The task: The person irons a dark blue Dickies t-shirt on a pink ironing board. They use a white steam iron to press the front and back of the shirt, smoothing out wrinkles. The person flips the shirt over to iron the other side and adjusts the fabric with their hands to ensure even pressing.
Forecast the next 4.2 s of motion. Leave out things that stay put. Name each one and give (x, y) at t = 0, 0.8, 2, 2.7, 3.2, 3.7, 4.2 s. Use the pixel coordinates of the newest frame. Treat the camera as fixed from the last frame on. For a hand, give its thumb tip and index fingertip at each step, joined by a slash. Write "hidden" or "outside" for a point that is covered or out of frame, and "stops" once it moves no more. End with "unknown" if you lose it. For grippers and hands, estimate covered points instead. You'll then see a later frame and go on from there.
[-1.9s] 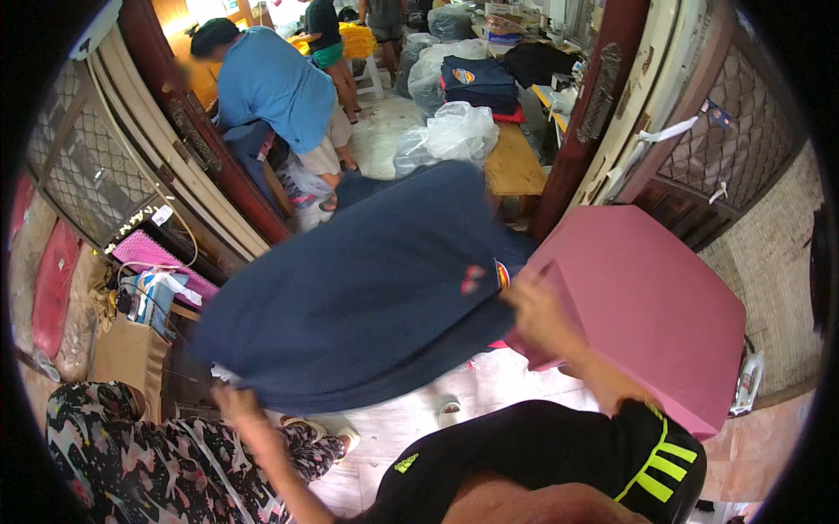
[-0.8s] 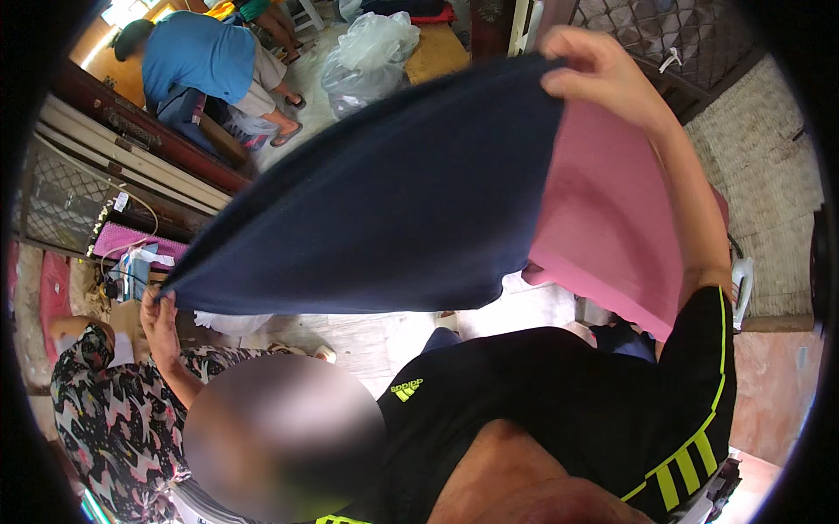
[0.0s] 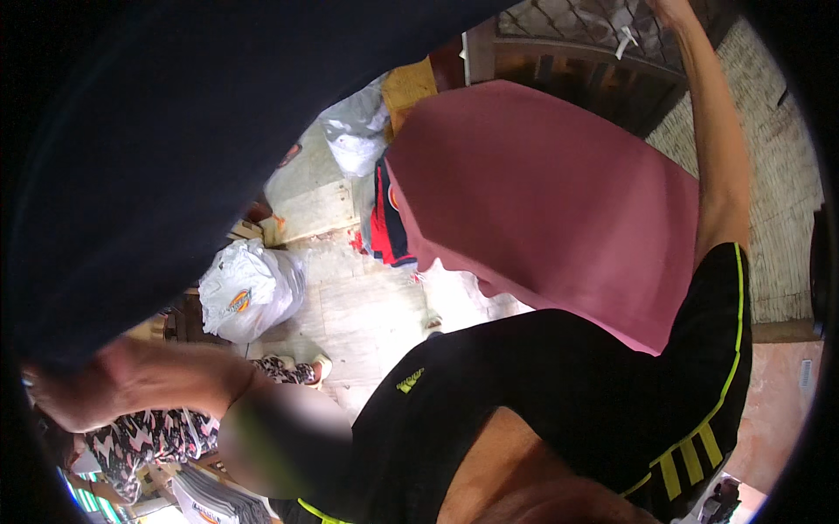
dark blue Dickies t-shirt: (197, 131) (553, 194) (598, 236) (580, 225) (567, 210) (573, 207) (579, 215)
right hand: outside (646, 130)/(654, 121) (686, 186)/(694, 171) (671, 259)/(684, 238) (623, 242)/(631, 221) (610, 251)/(620, 224) (602, 216)/(625, 194)

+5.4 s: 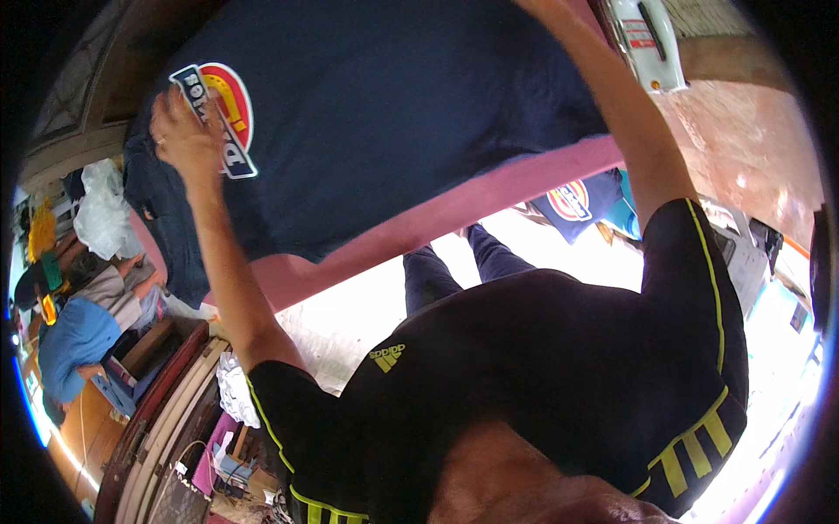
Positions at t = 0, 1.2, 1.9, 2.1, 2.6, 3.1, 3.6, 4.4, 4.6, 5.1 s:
dark blue Dickies t-shirt: (354, 118) (354, 118) (354, 118) (354, 118) (354, 118) (354, 118) (354, 118) (381, 62) (388, 64) (351, 91)
left hand: (220, 91)/(183, 82) (507, 142)/(506, 99) (365, 159)/(319, 152) (264, 201)/(226, 226) (204, 237)/(178, 256) (201, 246)/(179, 258) outside outside outside (509, 31)/outside
right hand: outside (554, 119)/(557, 79) (471, 79)/(454, 41) (476, 75)/(458, 39) (483, 81)/(468, 40) (478, 75)/(484, 22) (559, 136)/(571, 93) (593, 142)/(603, 139) (598, 142)/(612, 138) (551, 39)/(545, 13)

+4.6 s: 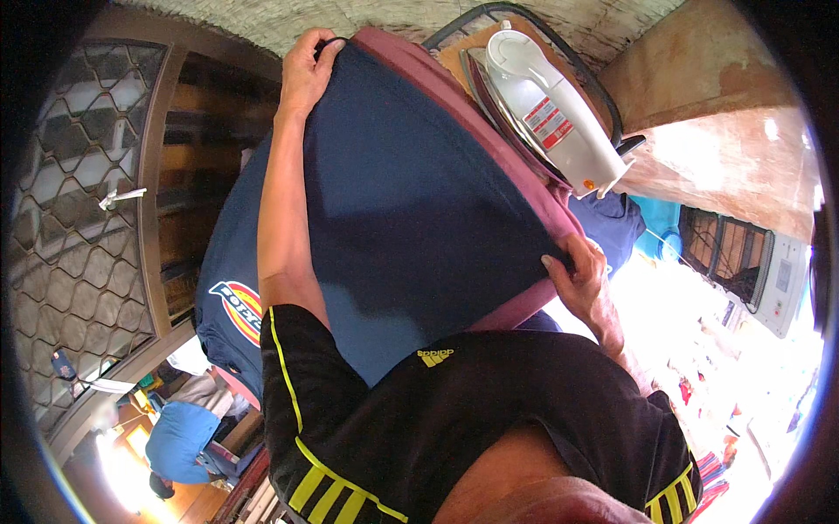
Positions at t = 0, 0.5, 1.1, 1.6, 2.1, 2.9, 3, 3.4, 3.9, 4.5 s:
dark blue Dickies t-shirt: (361, 229) (342, 260) stops
white steam iron: (547, 115) (547, 115) (547, 115) (547, 115) (547, 115) (547, 115) (547, 115) (541, 109) (543, 195) (356, 114)
left hand: (343, 40)/(336, 36) (426, 186)/(381, 145) (379, 335)/(332, 330) (287, 386)/(276, 391) (282, 382)/(266, 390) (464, 266)/(419, 231) (493, 270)/(461, 230) (563, 299)/(564, 254) (419, 292)/(367, 275) (417, 309)/(368, 290)
right hand: (547, 262)/(562, 250) (451, 200)/(430, 180) (390, 312)/(351, 292) (339, 379)/(328, 381) (350, 388)/(321, 379) (462, 256)/(441, 214) (495, 257)/(476, 220) (568, 102)/(566, 81) (558, 185)/(567, 169) (303, 101)/(337, 75)

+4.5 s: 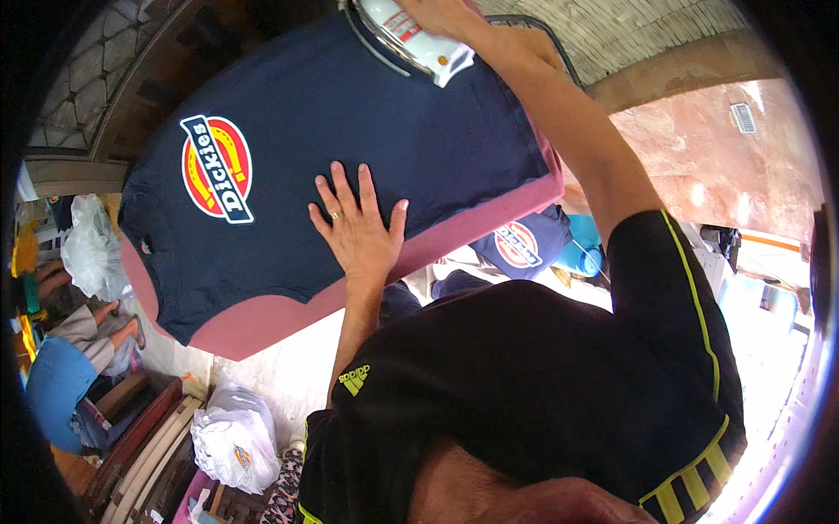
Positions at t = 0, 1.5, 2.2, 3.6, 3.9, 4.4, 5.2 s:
white steam iron: (409, 33) (520, 137) (464, 169) (331, 280) (328, 276) (244, 300) (202, 303)
left hand: (400, 201)/(360, 166) (380, 191)/(344, 161) (327, 233)/(284, 223) (287, 296)/(277, 294) (176, 314)/(167, 329) (168, 310)/(174, 313) (170, 335)/(169, 329)
right hand: outside/(412, 2) (529, 119)/(523, 108) (474, 165)/(463, 139) (327, 283)/(323, 255) (328, 268)/(342, 261) (235, 295)/(251, 285) (175, 317)/(185, 292)

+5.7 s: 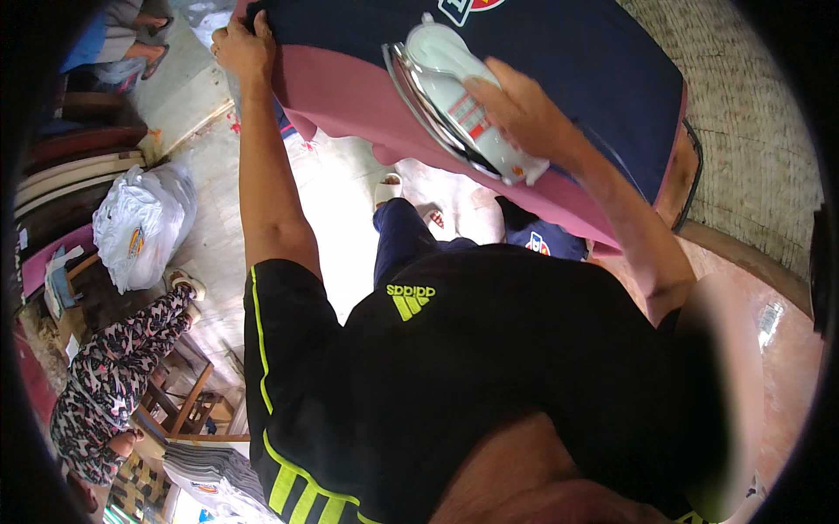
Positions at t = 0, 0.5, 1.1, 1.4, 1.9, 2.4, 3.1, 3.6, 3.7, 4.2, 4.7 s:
dark blue Dickies t-shirt: (524, 59) (505, 50) (498, 57) stops
white steam iron: (461, 105) (392, 56) (281, 29) (370, 38) (492, 111) (550, 96) (594, 63) (638, 87) (619, 97) (661, 93) (670, 121)
left hand: (264, 13)/(240, 18) (254, 16)/(249, 22) (190, 51)/(203, 44) (247, 24)/(260, 10) (354, 21)/outside (446, 34)/outside (503, 58)/(498, 16) (542, 84)/(536, 35) (575, 119)/(576, 69) (564, 182)/(596, 144) (562, 181)/(596, 152)
right hand: (469, 84)/(479, 100) (388, 31)/(407, 48) (260, 14)/(293, 15) (353, 19)/(372, 19) (507, 100)/(511, 108) (571, 84)/(571, 102) (614, 51)/(616, 56) (654, 69)/(653, 76) (638, 101)/(642, 98) (691, 67)/(681, 80) (685, 109)/(686, 103)

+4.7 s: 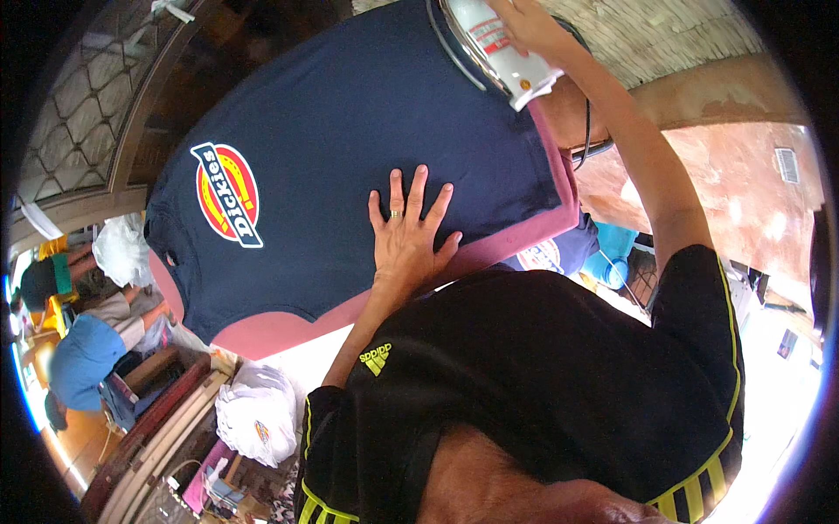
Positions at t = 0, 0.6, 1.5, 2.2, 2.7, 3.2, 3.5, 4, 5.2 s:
white steam iron: (494, 46) (348, 94) (362, 196) (426, 233) (397, 257) (444, 106) (443, 19) (492, 104) (318, 303)
left hand: (452, 236)/(451, 185) (465, 283)/(471, 246) outside (333, 229)/(308, 204) (315, 234)/(293, 210) (405, 246)/(370, 207) (487, 254)/(477, 207) (530, 253)/(530, 214) (283, 332)/(261, 330)
right hand: (490, 17)/(488, 6) (308, 56)/(334, 55) (330, 186)/(333, 156) (432, 239)/(441, 206) (406, 269)/(419, 242) (438, 79)/(442, 78) outside (487, 65)/(495, 71) (305, 306)/(318, 283)

